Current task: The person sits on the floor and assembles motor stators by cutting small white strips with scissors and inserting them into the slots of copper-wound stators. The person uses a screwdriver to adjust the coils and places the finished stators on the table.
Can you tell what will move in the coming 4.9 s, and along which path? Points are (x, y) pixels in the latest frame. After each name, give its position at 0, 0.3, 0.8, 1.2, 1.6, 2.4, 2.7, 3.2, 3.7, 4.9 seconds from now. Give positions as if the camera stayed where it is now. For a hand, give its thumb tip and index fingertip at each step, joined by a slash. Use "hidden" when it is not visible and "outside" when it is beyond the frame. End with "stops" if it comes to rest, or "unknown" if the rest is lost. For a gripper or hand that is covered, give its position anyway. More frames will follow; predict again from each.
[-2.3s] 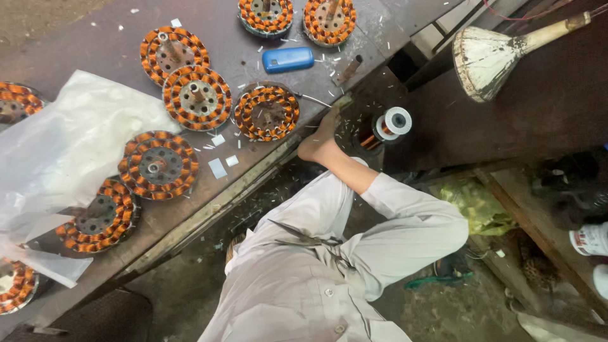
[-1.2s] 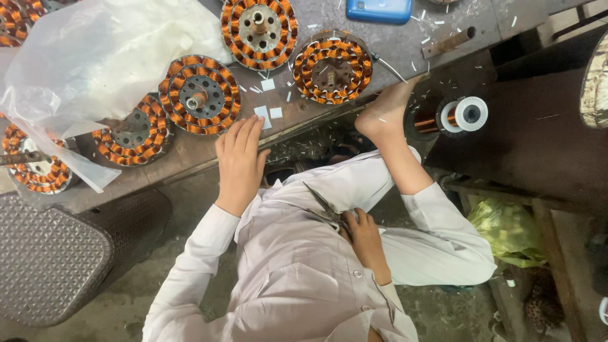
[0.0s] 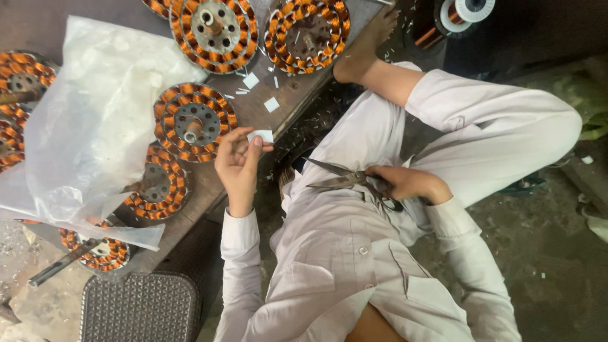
metal scissors: (355, 179) (356, 176) (343, 181) (300, 167) (303, 168) (304, 168) (301, 167) (301, 167) (301, 166) (429, 231)
small white insulation strip: (260, 137) (260, 134) (247, 138) (245, 133) (263, 136) (265, 135) (264, 135) (268, 135) (256, 139) (302, 126)
left hand: (257, 139)/(250, 129) (257, 138)/(247, 132) (240, 142)/(230, 135) (233, 139)/(222, 133) (250, 144)/(242, 135) (252, 144)/(245, 134) (252, 143)/(244, 134) (254, 143)/(247, 134) (251, 145)/(241, 133) (302, 135)/(301, 128)
right hand: (385, 194)/(366, 173) (389, 198)/(372, 168) (358, 197)/(349, 162) (298, 194)/(300, 173) (289, 185)/(303, 183) (296, 183)/(308, 180) (293, 185)/(307, 180) (296, 181)/(305, 178) (299, 187)/(312, 182) (315, 135)/(310, 128)

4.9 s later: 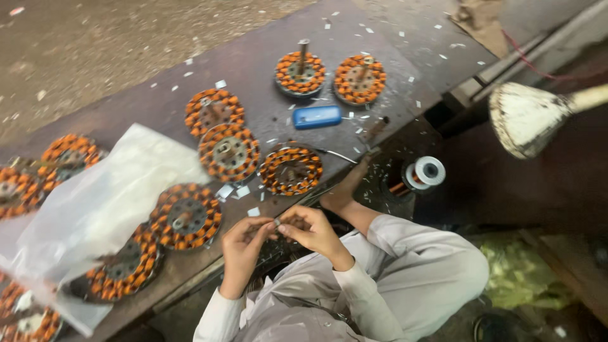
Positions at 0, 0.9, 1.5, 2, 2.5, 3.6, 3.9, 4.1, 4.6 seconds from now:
small white insulation strip: (276, 222) (287, 218) (283, 216) (288, 217) (288, 218) (291, 212) (291, 214) stops
left hand: (270, 227)/(271, 221) (277, 220)/(279, 218) (277, 214)/(277, 213) (282, 221)/(282, 212) (281, 217)/(278, 210) (285, 219)/(285, 208) (285, 219)/(287, 211) stops
right hand: (281, 228)/(278, 222) (291, 220)/(292, 216) (290, 219)/(288, 216) (294, 218)/(291, 213) (292, 222)/(288, 215) (295, 212)/(293, 208) (297, 216)/(295, 211) stops

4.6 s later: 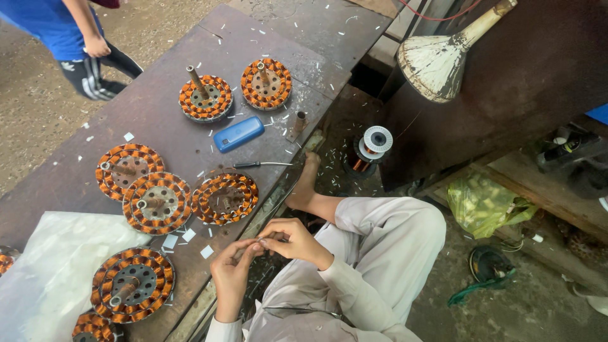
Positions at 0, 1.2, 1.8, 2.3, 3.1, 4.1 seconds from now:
copper-wound stator: (224, 198) (224, 198) (231, 203) (231, 197) (235, 200) (236, 201)
small white insulation strip: (261, 243) (244, 234) (226, 184) (221, 192) (217, 193) (223, 197)
left hand: (255, 245)/(255, 241) (240, 236)/(237, 232) (224, 192)/(207, 183) (223, 198)/(206, 193) (225, 202)/(211, 199) (226, 205)/(211, 204)
right hand: (263, 243)/(260, 240) (248, 236)/(241, 226) (235, 182)/(230, 179) (233, 197)/(223, 191) (227, 196)/(220, 192) (240, 206)/(222, 200)

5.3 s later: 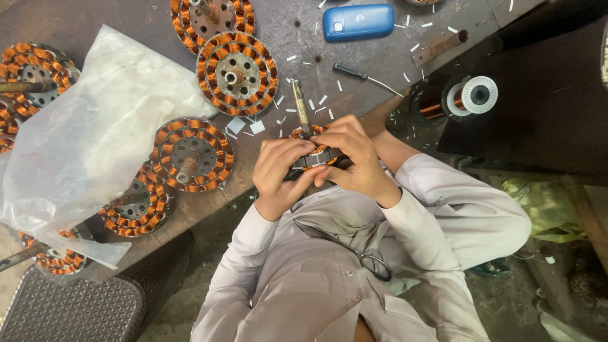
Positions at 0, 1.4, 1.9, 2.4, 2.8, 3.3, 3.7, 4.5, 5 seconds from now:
copper-wound stator: (314, 154) (316, 152) (318, 157) (314, 168) (314, 169) (322, 158) (322, 148) (335, 156) (334, 157)
left hand: (325, 166)/(306, 147) (323, 167)/(314, 144) (320, 164)/(313, 150) (313, 177)/(308, 162) (320, 177)/(313, 164) (321, 178)/(321, 154) (332, 171)/(329, 146) (349, 176)/(346, 150) (347, 179)/(345, 157)
right hand: (313, 184)/(318, 139) (307, 181)/(323, 138) (311, 179)/(325, 142) (304, 185)/(319, 153) (308, 180)/(323, 147) (333, 160)/(339, 127) (343, 151)/(344, 113) (343, 160)/(352, 108) (344, 169)/(352, 109)

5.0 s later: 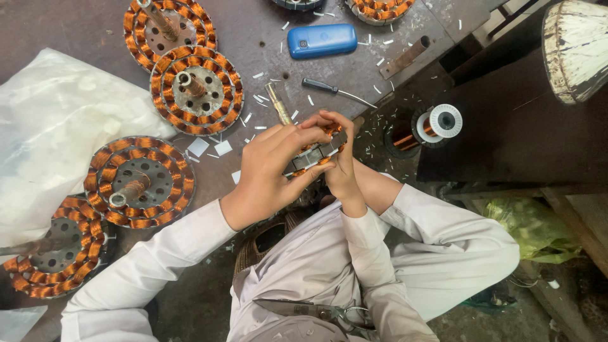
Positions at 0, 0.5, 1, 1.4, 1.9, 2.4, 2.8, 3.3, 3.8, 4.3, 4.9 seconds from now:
copper-wound stator: (312, 152) (302, 140) (298, 134) (297, 133) (293, 138) (298, 137) (299, 137) (301, 145) (302, 149) (300, 142) (299, 138)
black-handled screwdriver: (338, 91) (338, 91) (338, 91) (338, 91) (338, 91) (327, 89) (366, 91) (386, 176) (365, 177) (337, 200) (391, 173)
left hand: (327, 170)/(321, 139) (319, 154)/(307, 123) (310, 141)/(298, 118) (301, 140)/(291, 121) (287, 140)/(293, 124) (315, 157)/(317, 130) (319, 161)/(315, 129) (324, 169)/(322, 137) (326, 177)/(326, 144) (319, 169)/(318, 132) (318, 161)/(312, 126)
right hand: (324, 165)/(325, 111) (318, 145)/(324, 116) (314, 143)/(325, 117) (314, 147)/(326, 120) (325, 159)/(341, 118) (334, 100)/(339, 91) (367, 103)/(374, 100) (377, 179)/(409, 155) (358, 176)/(381, 173) (325, 177)/(344, 193) (382, 171)/(401, 167)

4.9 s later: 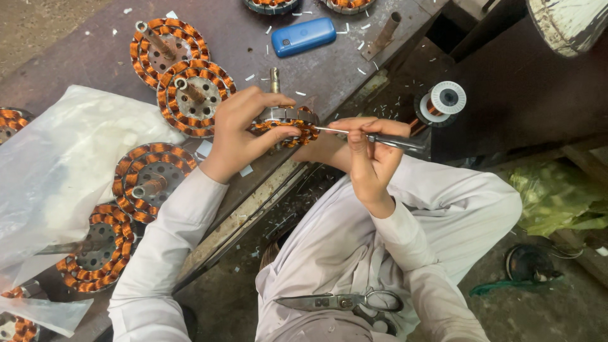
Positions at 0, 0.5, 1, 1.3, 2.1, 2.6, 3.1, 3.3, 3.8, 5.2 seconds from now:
metal scissors: (340, 302) (340, 302) (340, 302) (340, 302) (340, 302) (340, 302) (340, 302) (340, 302) (340, 302) (271, 242)
copper-wound stator: (284, 123) (292, 128) (286, 121) (278, 113) (265, 111) stops
black-handled screwdriver: (367, 136) (358, 142) (353, 151) (360, 107) (341, 82) (341, 82) (322, 84) (314, 85) stops
small white insulation strip: (204, 148) (204, 148) (204, 148) (204, 148) (204, 148) (204, 148) (229, 174) (245, 196) (229, 202) (229, 194)
left hand: (297, 134)/(286, 104) (306, 144)/(297, 111) (302, 130)/(289, 100) (291, 114)/(275, 81) (243, 120)/(214, 77) (253, 206)/(223, 179) (255, 207)/(234, 178) (246, 207)/(238, 192) (225, 210)/(214, 197) (226, 203)/(217, 192)
right hand: (355, 133)/(371, 127) (343, 141)/(355, 137) (338, 140)/(339, 137) (357, 103)/(367, 79) (325, 114)/(316, 91) (354, 91)/(363, 78) (337, 104)/(331, 91) (332, 110)/(327, 91) (389, 271)/(385, 258) (280, 269)/(285, 245)

